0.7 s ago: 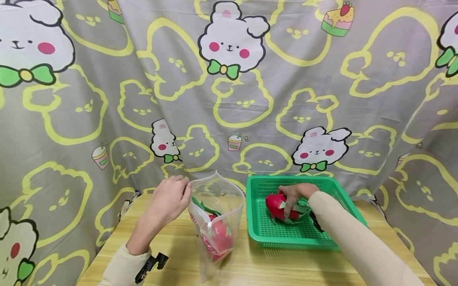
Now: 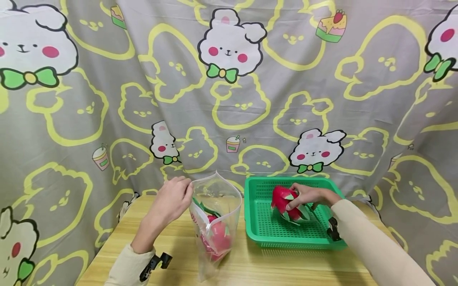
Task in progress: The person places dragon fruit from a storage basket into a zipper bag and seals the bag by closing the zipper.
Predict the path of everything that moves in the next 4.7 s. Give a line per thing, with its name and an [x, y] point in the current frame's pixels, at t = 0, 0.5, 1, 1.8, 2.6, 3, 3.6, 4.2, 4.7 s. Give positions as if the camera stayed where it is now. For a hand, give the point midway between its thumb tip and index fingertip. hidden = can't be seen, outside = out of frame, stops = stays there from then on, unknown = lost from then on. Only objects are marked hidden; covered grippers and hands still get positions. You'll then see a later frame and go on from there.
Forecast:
red dragon fruit: [288, 203] [290, 193] [295, 187] [314, 184] hidden hidden [315, 189] stops
left hand: [189, 192] [188, 192] [190, 193] [193, 194] [194, 194] [195, 190] stops
right hand: [290, 201] [292, 190] [306, 183] [326, 181] unknown

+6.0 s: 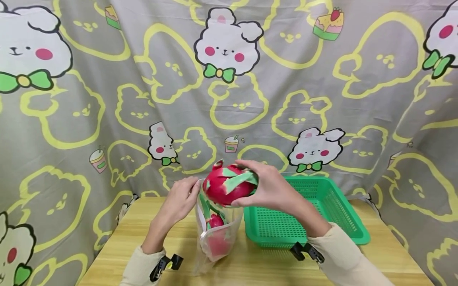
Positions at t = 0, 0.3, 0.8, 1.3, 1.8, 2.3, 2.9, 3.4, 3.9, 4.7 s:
red dragon fruit: [228, 184] [220, 201] [217, 213] [215, 226] [214, 230] [212, 230] [211, 230] [209, 226] [206, 225] [199, 221]
clear plastic zipper bag: [218, 226] [217, 227] [218, 225] [217, 223] [216, 224] [214, 224] [213, 222] [210, 219] [212, 218] [207, 218]
red dragon fruit: [218, 237] [218, 237] [218, 237] [218, 237] [218, 237] [218, 237] [218, 237] [205, 252] [204, 251] [205, 247]
left hand: [197, 189] [197, 190] [199, 190] [200, 190] [201, 190] [197, 190] [197, 191] [193, 200] [196, 205] [178, 207]
right hand: [233, 184] [222, 201] [218, 215] [210, 228] [213, 230] [213, 218] [227, 186] [235, 179] [234, 179] [240, 190]

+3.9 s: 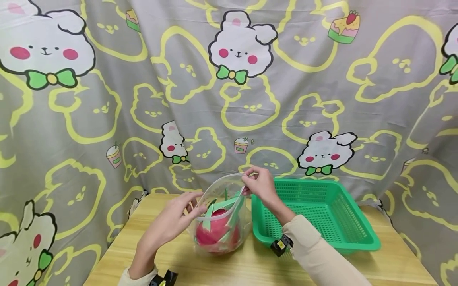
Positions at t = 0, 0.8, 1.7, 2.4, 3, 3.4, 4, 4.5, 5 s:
red dragon fruit: [215, 222] [209, 218] [211, 209] [213, 210] [212, 212] [214, 211] [213, 211] [216, 209] [214, 215]
red dragon fruit: [223, 242] [222, 239] [219, 224] [222, 224] [221, 229] [221, 228] [224, 226] [228, 225] [223, 228]
left hand: [206, 203] [189, 204] [193, 192] [193, 195] [187, 198] [187, 197] [189, 198] [191, 199] [189, 205]
right hand: [244, 179] [250, 190] [259, 190] [262, 194] [255, 199] [256, 199] [241, 199] stops

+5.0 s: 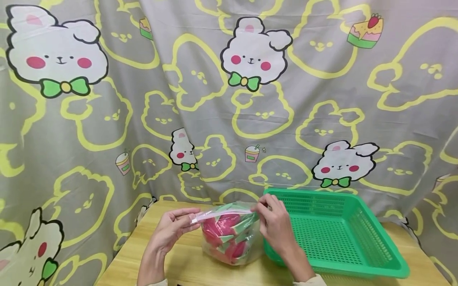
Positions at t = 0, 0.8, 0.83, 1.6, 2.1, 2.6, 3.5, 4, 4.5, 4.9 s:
red dragon fruit: [223, 227] [222, 225] [223, 225] [221, 227] [221, 230] [219, 230] [227, 222] [226, 220] stops
right hand: [256, 211] [239, 212] [240, 211] [252, 215] [244, 218] [233, 231] [202, 226] [195, 227] [194, 227] [199, 223]

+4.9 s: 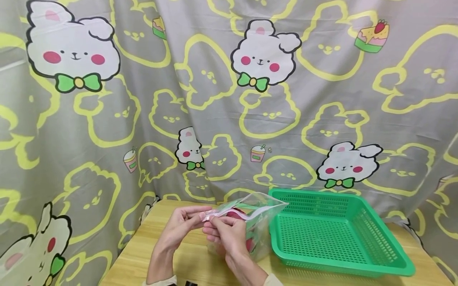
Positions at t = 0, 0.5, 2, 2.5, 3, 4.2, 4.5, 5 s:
red dragon fruit: [235, 215] [236, 216] [225, 225] [227, 224] stops
red dragon fruit: [249, 245] hidden [240, 250] [239, 249] [240, 248] stops
right hand: [208, 220] [215, 217] [239, 210] [243, 209] [248, 210] [266, 215] [267, 215] [275, 217]

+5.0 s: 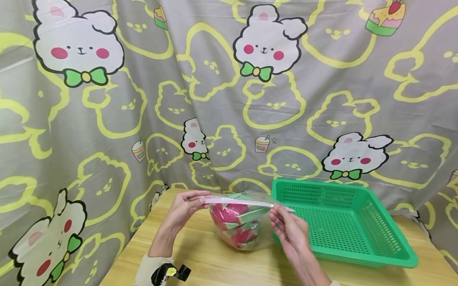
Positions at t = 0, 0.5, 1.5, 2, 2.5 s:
red dragon fruit: [231, 214] [230, 213] [231, 205] [235, 196] [236, 191]
clear plastic zipper bag: [242, 221] [240, 220] [241, 214] [243, 208] [244, 204]
red dragon fruit: [243, 236] [243, 236] [237, 231] [239, 224] [239, 220]
left hand: [207, 198] [205, 198] [209, 188] [217, 179] [218, 176]
right hand: [276, 208] [281, 209] [285, 195] [284, 189] [280, 184]

